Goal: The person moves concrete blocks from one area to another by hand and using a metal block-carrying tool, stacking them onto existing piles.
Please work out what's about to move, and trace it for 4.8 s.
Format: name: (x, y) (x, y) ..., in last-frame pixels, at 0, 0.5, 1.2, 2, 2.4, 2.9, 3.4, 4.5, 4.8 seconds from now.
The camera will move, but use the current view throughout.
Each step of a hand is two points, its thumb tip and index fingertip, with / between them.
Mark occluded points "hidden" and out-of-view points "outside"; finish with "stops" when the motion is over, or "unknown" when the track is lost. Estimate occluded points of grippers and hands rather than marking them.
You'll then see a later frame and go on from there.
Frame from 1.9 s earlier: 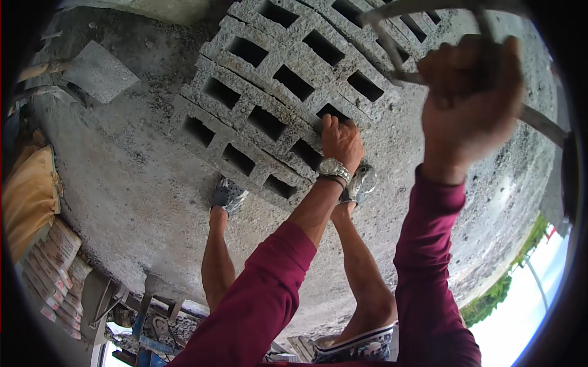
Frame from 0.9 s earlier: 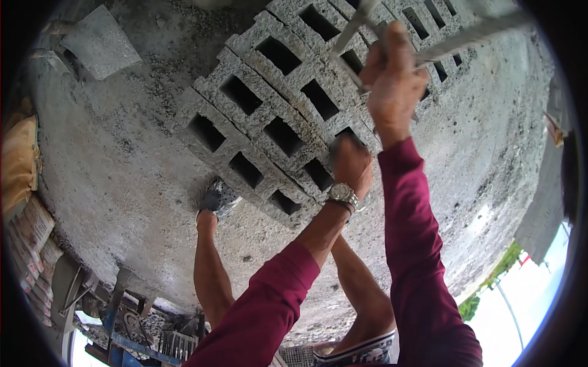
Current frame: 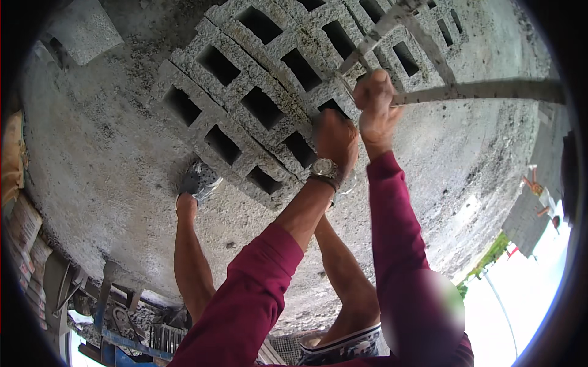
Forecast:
ladder-shaped metal frame tool: (441, 60) (514, 77) (439, 51) (477, 7) outside outside (463, 173) (404, 152) (431, 166)
three-hole concrete block: (301, 70) (301, 70) (301, 70) (301, 70) (301, 70) (301, 70) (298, 70) (276, 64) (291, 72)
left hand: (345, 134)/(341, 132) (347, 136)/(340, 130) (347, 135)/(342, 132) (345, 134)/(339, 133) (348, 135)/(343, 133) (348, 135)/(343, 134) (336, 135)/(327, 130) (326, 139)/(310, 129) (333, 147)/(326, 126)
right hand: (419, 76)/(381, 81) (539, 121)/(495, 105) (382, 55)/(363, 70) (457, 0)/(413, 7) outside/(333, 23) (351, 6)/(338, 35) (439, 171)/(415, 173) (389, 144)/(374, 147) (414, 161)/(402, 163)

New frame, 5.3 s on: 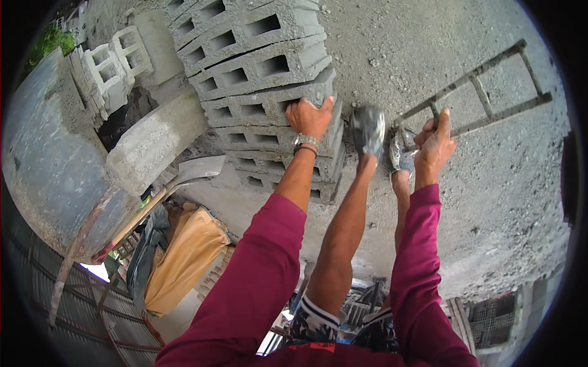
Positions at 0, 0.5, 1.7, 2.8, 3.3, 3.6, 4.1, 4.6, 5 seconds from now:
ladder-shaped metal frame tool: (480, 95) (444, 47) (444, 12) outside outside outside outside outside outside
three-hole concrete block: (234, 77) (234, 77) (239, 82) (246, 74) (242, 78) (240, 82) (231, 83) (232, 86) (234, 79)
left hand: (331, 103)/(310, 107) (313, 116)/(299, 124) (315, 65)/(294, 76) (323, 58)/(310, 64) (321, 64)/(310, 68) (318, 68)/(305, 74) (297, 77)/(285, 78) (304, 76)/(289, 83) (297, 41)/(274, 46)
right hand: (446, 110)/(429, 126) (402, 47)/(390, 67) (405, 37)/(392, 57) outside (250, 5)/(278, 27) outside/(356, 11) outside/(369, 11) (373, 22)/(365, 43) (427, 4)/(417, 22)

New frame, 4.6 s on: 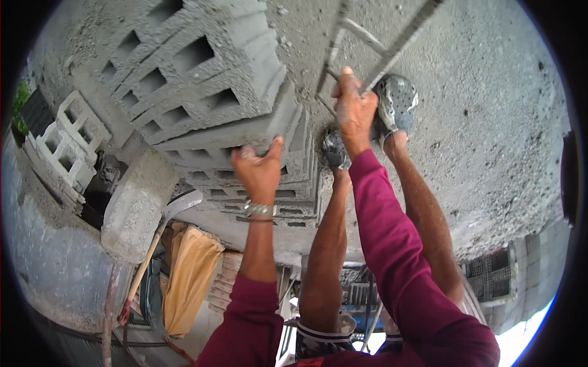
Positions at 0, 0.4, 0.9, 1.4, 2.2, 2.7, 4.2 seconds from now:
ladder-shaped metal frame tool: (367, 37) (456, 23) hidden (26, 234) (60, 130) (47, 180) (79, 108)
three-hole concrete block: (175, 116) (175, 116) (186, 111) (195, 97) (193, 93) (195, 97) (192, 98)
left hand: (277, 139)/(261, 145) (266, 118)/(240, 120) (276, 77)/(257, 90) (286, 73)/(271, 81) (278, 69)/(270, 78) (282, 73)/(274, 81) (274, 72)/(268, 77)
right hand: (351, 71)/(342, 97) (424, 57)/(408, 83) outside/(353, 39) unknown

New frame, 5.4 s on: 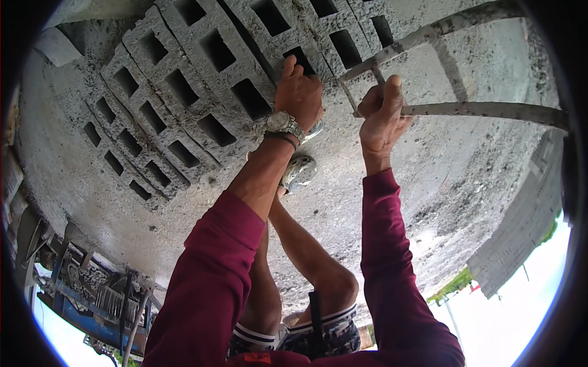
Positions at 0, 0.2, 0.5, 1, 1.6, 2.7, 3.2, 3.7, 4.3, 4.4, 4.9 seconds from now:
ladder-shaped metal frame tool: (450, 69) (509, 104) (481, 28) (522, 112) (395, 164) (372, 84) (392, 159) (400, 146) (403, 114) (395, 100) (431, 169)
three-hole concrete block: (270, 17) (265, 19) (269, 20) (270, 25) (256, 19) (275, 26) (262, 22) stops
three-hole concrete block: (322, 4) (322, 4) (322, 4) (322, 4) (322, 4) (322, 4) (322, 4) outside (319, 1) outside (310, 3)
left hand: (317, 100)/(309, 94) (314, 100)/(303, 91) (315, 101)/(305, 94) (309, 105)/(303, 99) (296, 101)/(284, 88) (297, 103)/(289, 81) (312, 106)/(305, 77) (336, 82)/(317, 61) (338, 78)/(320, 60) (338, 79)/(319, 60) (363, 78)/(356, 54)
right hand: (402, 79)/(375, 103) (463, 88)/(410, 95) (387, 12)/(372, 26) (460, 75)/(418, 84) (375, 154)/(356, 153) (342, 106)/(321, 108) (373, 150)/(356, 150) (381, 136)/(364, 134) (393, 105)/(375, 101) (379, 101)/(363, 98) (415, 156)/(399, 154)

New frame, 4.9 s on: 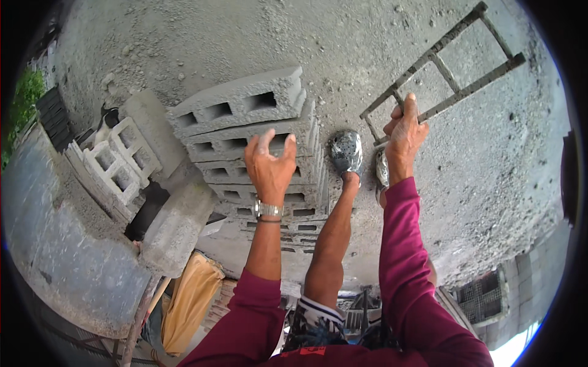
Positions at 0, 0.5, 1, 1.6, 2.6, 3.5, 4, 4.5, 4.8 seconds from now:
ladder-shaped metal frame tool: (445, 73) (387, 19) outside outside (503, 128) hidden hidden (293, 342) (306, 364)
three-hole concrete block: (218, 111) (216, 114) (205, 122) (218, 118) (233, 98) stops
left hand: (293, 136)/(273, 131) (294, 96)/(271, 107) (271, 115)/(253, 120) (292, 102)/(274, 109) (337, 267)/(331, 255) (422, 306)/(424, 302) (371, 326)/(375, 320) (383, 312)/(387, 309) (366, 325)/(367, 321)
right hand: (409, 94)/(394, 113) (358, 50)/(346, 71) (333, 15)/(325, 40) (360, 22)/(356, 42) (523, 161)/(526, 160) (343, 289)/(345, 282) (293, 289)/(290, 285) (283, 340)/(286, 338) (297, 362)/(301, 358)

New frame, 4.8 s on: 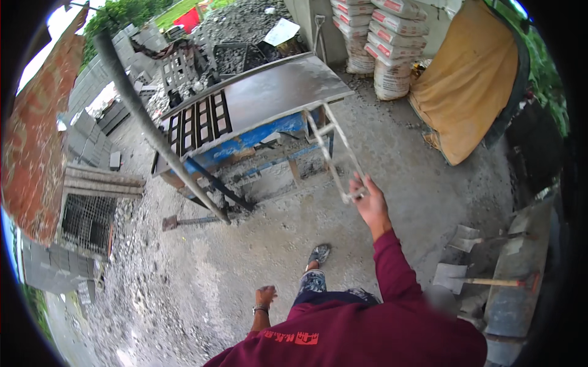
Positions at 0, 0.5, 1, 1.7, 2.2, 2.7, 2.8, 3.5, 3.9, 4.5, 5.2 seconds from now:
ladder-shaped metal frame tool: (334, 151) (301, 95) (296, 105) hidden hidden hidden hidden hidden hidden hidden hidden
three-hole concrete block: (393, 333) (393, 333) (393, 333) (393, 333) (389, 330) (388, 330) (388, 330) (388, 341) (389, 357) (390, 349) (346, 357)
left hand: (273, 287)/(274, 289) (251, 292)/(250, 293) (284, 215)/(283, 215) (419, 316)/(417, 311) (405, 320)/(413, 310) (406, 319)/(409, 314) (406, 318)/(409, 314) (412, 326)/(413, 323) (413, 344)/(416, 341) (414, 340)/(417, 337) (371, 363)/(372, 360)
right hand: (370, 177)/(357, 177) (300, 107)/(305, 110) (376, 325)/(379, 324) (359, 354)/(354, 353) (369, 340)/(357, 340) (367, 338)/(359, 337) (367, 338)/(359, 337) (360, 347)/(354, 348) (364, 362)/(357, 362) outside/(359, 358) (287, 347)/(298, 341)

